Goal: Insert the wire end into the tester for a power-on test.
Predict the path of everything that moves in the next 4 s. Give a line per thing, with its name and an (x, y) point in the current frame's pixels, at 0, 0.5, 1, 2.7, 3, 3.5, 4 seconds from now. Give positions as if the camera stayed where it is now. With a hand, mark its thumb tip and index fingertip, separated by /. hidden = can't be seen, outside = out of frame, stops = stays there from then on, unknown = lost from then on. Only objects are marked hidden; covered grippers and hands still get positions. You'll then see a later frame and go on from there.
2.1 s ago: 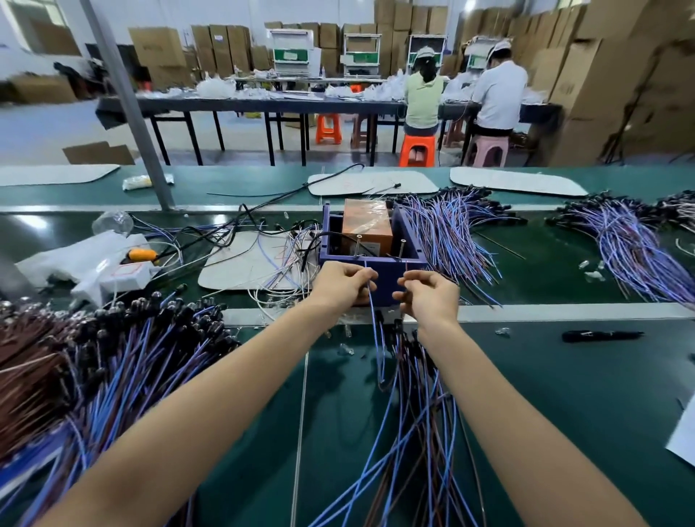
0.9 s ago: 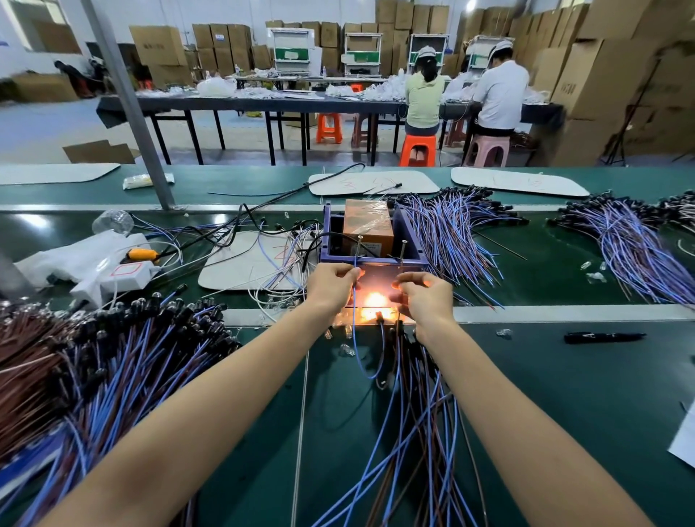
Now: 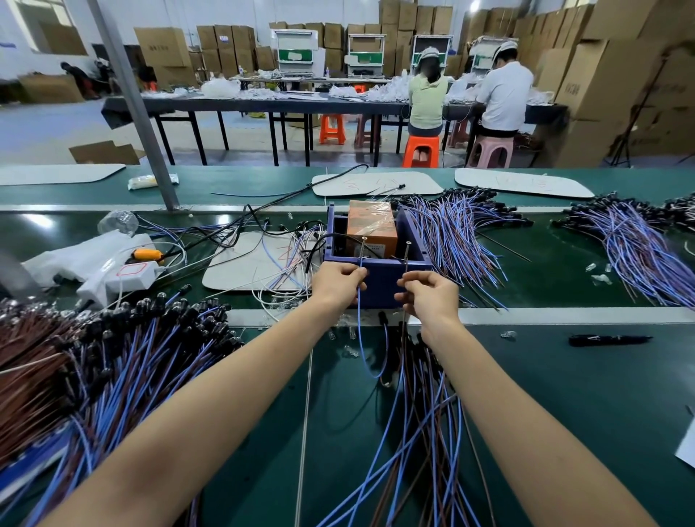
blue and brown wire with bulb socket: (374, 376) (373, 376) (366, 419) (389, 379) stops
blue and brown wire with bulb socket: hidden hidden hidden (396, 242) (368, 260) (394, 212) (394, 229)
left hand: (362, 267)/(369, 272) (362, 267)/(369, 273) (379, 337)/(384, 350) (355, 313)/(378, 306) (357, 182)/(372, 171) (405, 196)/(417, 190) (383, 192)/(396, 173)
right hand: (409, 285)/(403, 278) (407, 287)/(401, 281) (405, 327)/(402, 318) (400, 234)/(379, 221) (364, 269)/(363, 275) (400, 184)/(387, 176) (390, 232)/(388, 233)

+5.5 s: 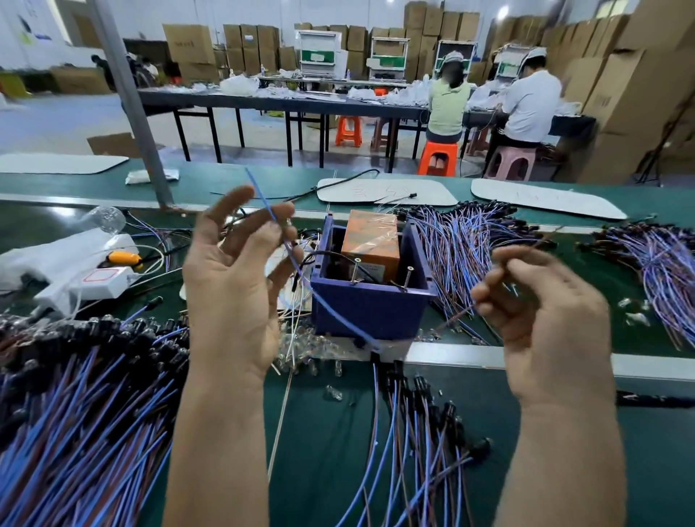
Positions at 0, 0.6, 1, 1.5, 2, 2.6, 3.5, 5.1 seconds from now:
blue and brown wire with bulb socket: (364, 338) (353, 422) (350, 426) (349, 428) (349, 429) (317, 408) (344, 451) (344, 451)
blue and brown wire with bulb socket: hidden hidden hidden hidden hidden hidden (177, 406) (353, 289)
left hand: (277, 220)/(265, 189) (348, 311)/(359, 305) (345, 310)/(357, 306) (344, 314)/(358, 310) (346, 320)/(358, 311) (293, 322)/(302, 330) (162, 419)/(195, 378) (377, 338)/(410, 329)
right hand: (506, 264)/(495, 258) (408, 321)/(394, 328) (408, 318)/(392, 325) (404, 317)/(389, 322) (405, 317)/(390, 326) (319, 395)/(291, 402) (297, 359)/(307, 378) (344, 247)/(291, 272)

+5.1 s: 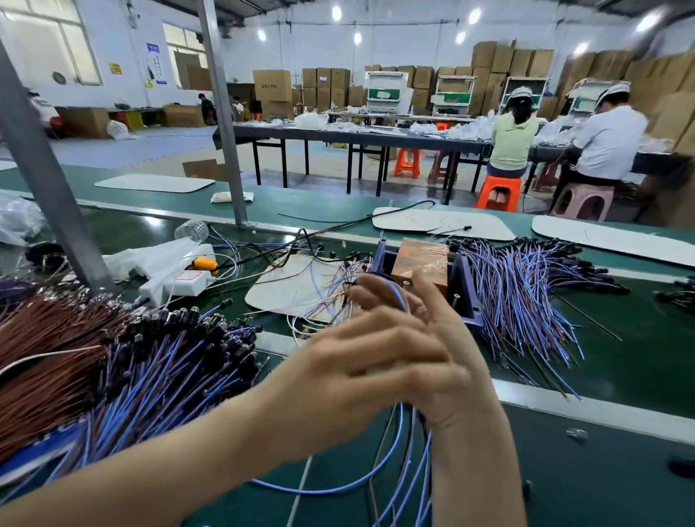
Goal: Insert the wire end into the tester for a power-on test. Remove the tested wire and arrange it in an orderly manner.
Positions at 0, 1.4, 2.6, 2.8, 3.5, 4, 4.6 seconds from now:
blue and brown wire with bulb socket: (402, 304) (405, 360) (411, 437) (410, 439) (411, 439) (419, 440) (443, 425)
left hand: (420, 345)/(450, 344) (402, 286)/(380, 245) (378, 296)/(378, 303) (373, 301)/(375, 308) (367, 300)/(369, 308) (373, 278)/(373, 288) (345, 448)/(364, 456)
right hand: (396, 269)/(350, 285) (404, 352)/(394, 328) (474, 346)/(478, 362) (475, 345)/(476, 362) (468, 343)/(471, 369) (504, 333)/(491, 314) (458, 367)/(416, 356)

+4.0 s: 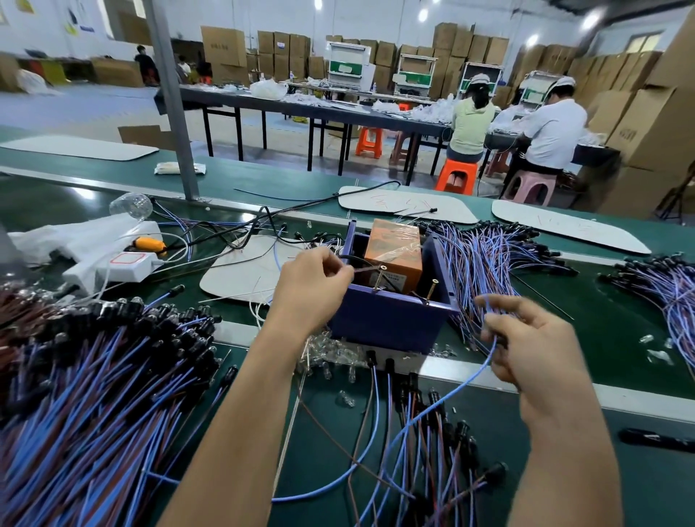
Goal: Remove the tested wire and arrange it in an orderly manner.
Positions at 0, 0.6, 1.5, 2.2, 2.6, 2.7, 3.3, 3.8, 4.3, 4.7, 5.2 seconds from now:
blue and brown wire with bulb socket: (400, 435) (437, 427) outside hidden hidden hidden hidden hidden hidden hidden hidden
blue and brown wire with bulb socket: hidden hidden hidden (229, 433) (403, 381) (398, 322) (360, 328) (417, 446) (467, 464) (465, 466) (455, 465)
left hand: (348, 263)/(349, 274) (331, 466)/(354, 472) outside (270, 371)/(301, 321) (376, 359)/(398, 364) (380, 381)/(399, 392) (334, 290)/(352, 287) (324, 311)/(339, 291) (333, 331)/(347, 311) (334, 331)/(345, 298) (341, 335)/(355, 309)
right hand: (485, 319)/(474, 301) (450, 362)/(407, 353) (381, 365)/(350, 375) (329, 396)/(304, 419) (366, 266)/(337, 272) (392, 272)/(385, 247) (353, 327)/(340, 348) (442, 338)/(444, 285) (470, 348)/(451, 326) (466, 355)/(447, 331) (462, 352)/(444, 330)

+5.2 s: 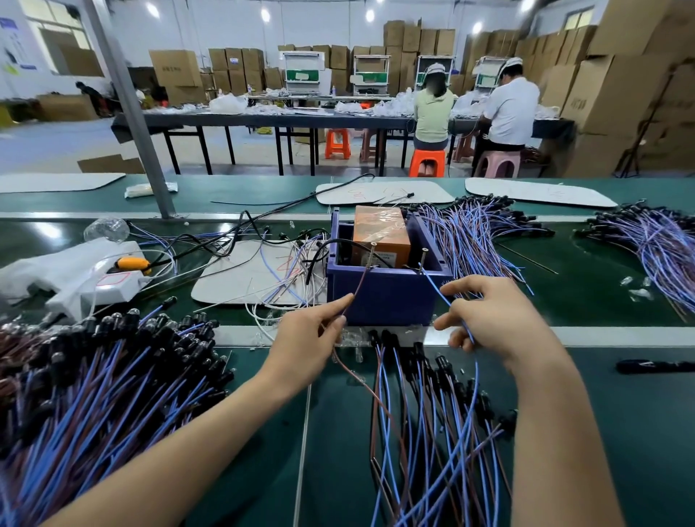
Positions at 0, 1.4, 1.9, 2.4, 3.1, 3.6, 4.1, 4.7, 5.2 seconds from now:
blue and brown wire with bulb socket: (470, 418) (480, 420) (481, 423) (471, 418) (457, 346) (374, 459) (372, 447) (383, 424) hidden
blue and brown wire with bulb socket: hidden hidden hidden hidden hidden hidden (200, 423) (242, 395) (350, 291)
left hand: (340, 315)/(350, 288) (339, 314)/(352, 286) (343, 317)/(358, 289) (336, 294)/(351, 270) (308, 279)/(349, 273) (240, 354)/(243, 349) (232, 387)/(234, 373) (284, 305)/(289, 309) (303, 308)/(304, 334)
right hand: (460, 310)/(439, 293) (460, 316)/(431, 303) (461, 316)/(431, 304) (469, 307)/(445, 299) (502, 259)/(481, 257) (379, 337)/(368, 355) (354, 399)/(375, 388) (371, 292)/(387, 320) (369, 232)/(328, 249)

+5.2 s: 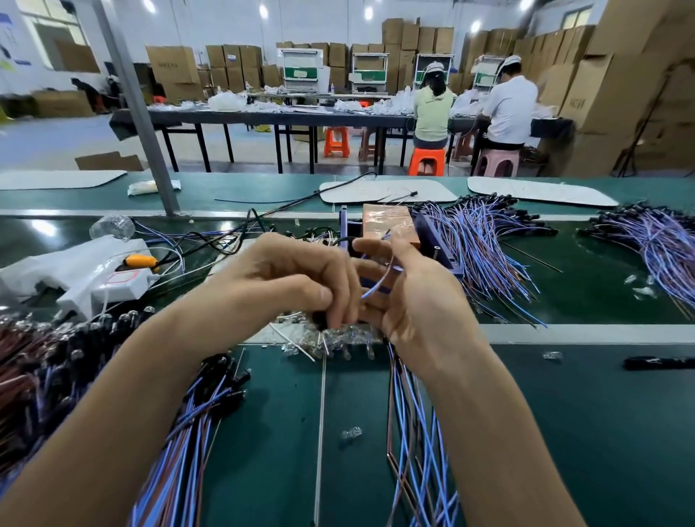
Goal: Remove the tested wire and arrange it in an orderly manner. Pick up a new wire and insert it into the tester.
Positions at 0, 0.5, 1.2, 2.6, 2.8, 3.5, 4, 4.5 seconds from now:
blue and brown wire with bulb socket: (375, 288) (397, 324) (310, 338) (285, 394) (284, 393) (278, 402) (277, 401) (275, 410)
left hand: (334, 304)/(335, 330) (347, 331)/(350, 336) (347, 258)/(355, 239) (335, 315)/(348, 309) (336, 315)/(349, 308) (338, 323)/(351, 310) (337, 326)/(355, 303) (337, 324)/(353, 302)
right hand: (389, 230)/(349, 247) (385, 233)/(348, 251) (318, 313)/(320, 337) (445, 314)/(431, 325) (445, 312)/(428, 320) (443, 312)/(428, 318) (444, 308)/(431, 308) (448, 309)/(432, 313)

